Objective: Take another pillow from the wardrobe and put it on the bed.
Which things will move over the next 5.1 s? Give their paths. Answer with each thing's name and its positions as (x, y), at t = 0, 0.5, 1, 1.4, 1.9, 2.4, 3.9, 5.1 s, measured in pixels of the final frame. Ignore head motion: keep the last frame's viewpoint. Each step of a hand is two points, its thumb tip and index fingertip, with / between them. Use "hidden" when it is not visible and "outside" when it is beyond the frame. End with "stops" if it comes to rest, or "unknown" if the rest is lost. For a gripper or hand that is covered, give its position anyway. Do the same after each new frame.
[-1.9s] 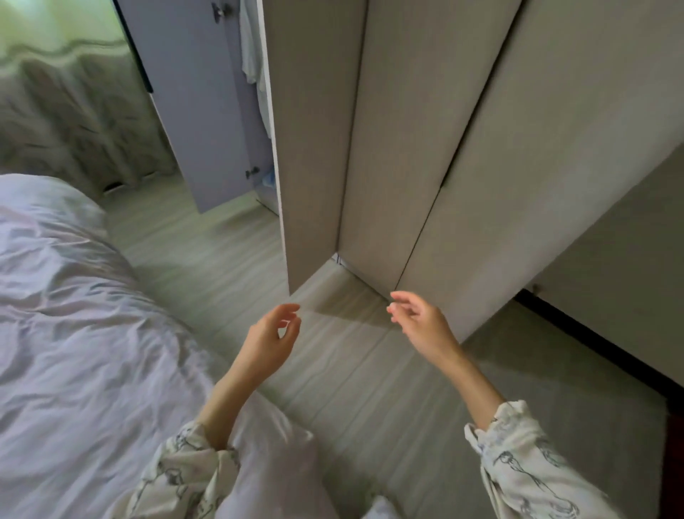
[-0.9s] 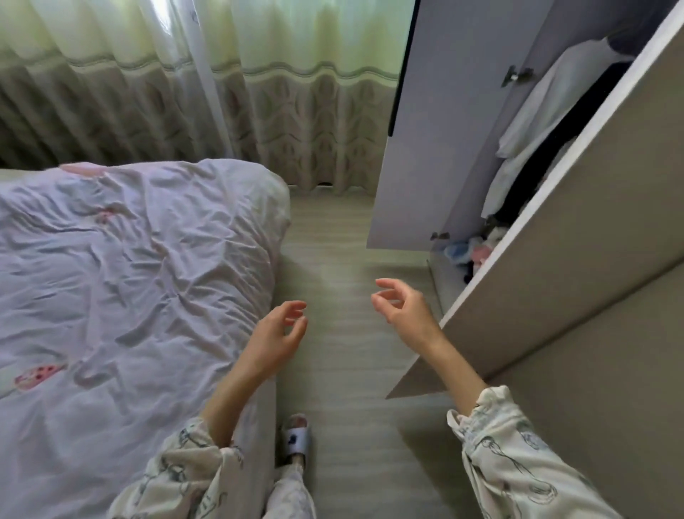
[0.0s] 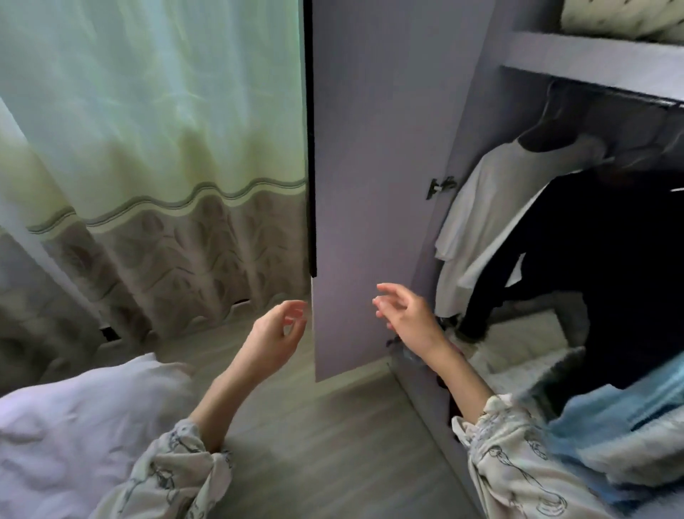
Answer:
cream polka-dot pillow: (636, 19) (636, 19) (636, 19) outside outside outside outside outside
left hand: (303, 318)/(306, 306) (469, 182)/(478, 176) outside outside outside (658, 53)/outside (656, 28)/outside outside
right hand: (376, 296)/(373, 287) (559, 173)/(559, 164) outside outside outside outside outside outside

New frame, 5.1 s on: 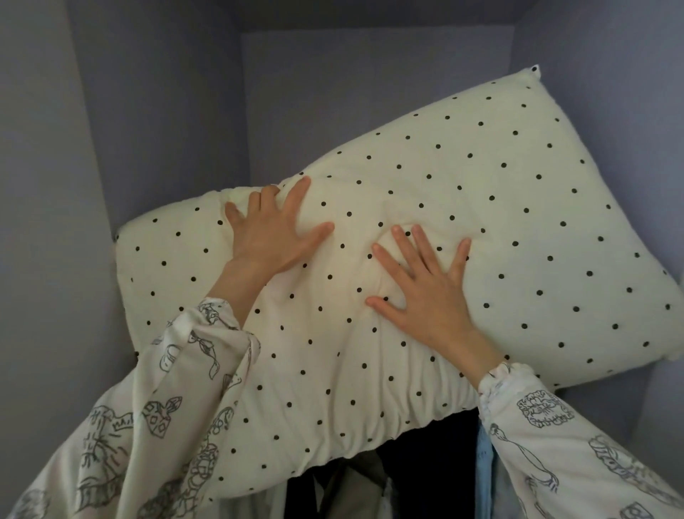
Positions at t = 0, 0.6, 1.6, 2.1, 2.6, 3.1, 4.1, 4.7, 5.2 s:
cream polka-dot pillow: (390, 284) (417, 302) (402, 326) (404, 317) (396, 322) (416, 398) hidden hidden hidden
left hand: (326, 220)/(301, 176) (303, 344)/(258, 301) (349, 252)/(335, 212) (354, 255)/(320, 203) (337, 248)/(295, 194) (326, 327)/(255, 263) unknown
right hand: (371, 293)/(378, 244) (392, 321)/(359, 285) (474, 294)/(492, 253) (481, 292)/(567, 259) (500, 287)/(567, 254) (502, 333)/(559, 281) unknown

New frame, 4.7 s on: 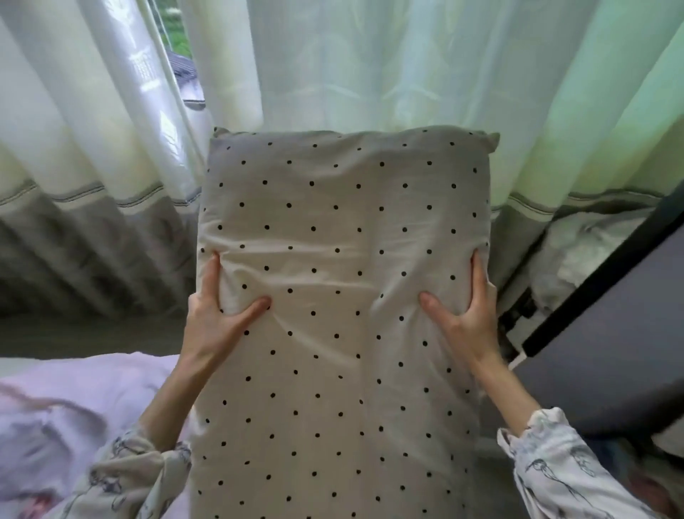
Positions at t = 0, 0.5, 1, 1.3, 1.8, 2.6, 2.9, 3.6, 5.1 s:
cream polka-dot pillow: (342, 337) (309, 204) (237, 162) (173, 149) (60, 142) outside outside outside outside
left hand: (270, 297)/(215, 246) (241, 192)/(164, 166) (171, 161)/(84, 139) (96, 157)/(2, 141) outside outside outside outside outside
right hand: (421, 292)/(480, 245) (348, 153)/(373, 109) (262, 116)/(273, 76) (190, 99)/(191, 62) (61, 91)/(49, 56) outside outside outside outside

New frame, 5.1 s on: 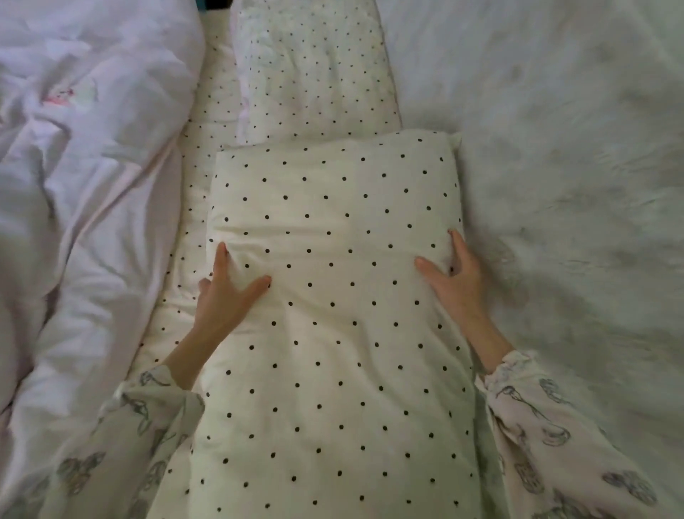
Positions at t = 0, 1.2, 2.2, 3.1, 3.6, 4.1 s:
cream polka-dot pillow: (337, 316) (334, 319) (334, 339) (337, 368) (342, 395) (335, 385)
left hand: (269, 276)/(222, 243) (273, 302)/(227, 285) (229, 517)/(209, 509) outside outside outside/(232, 492)
right hand: (416, 260)/(450, 231) (404, 293)/(426, 275) (448, 484)/(450, 465) outside outside outside/(454, 477)

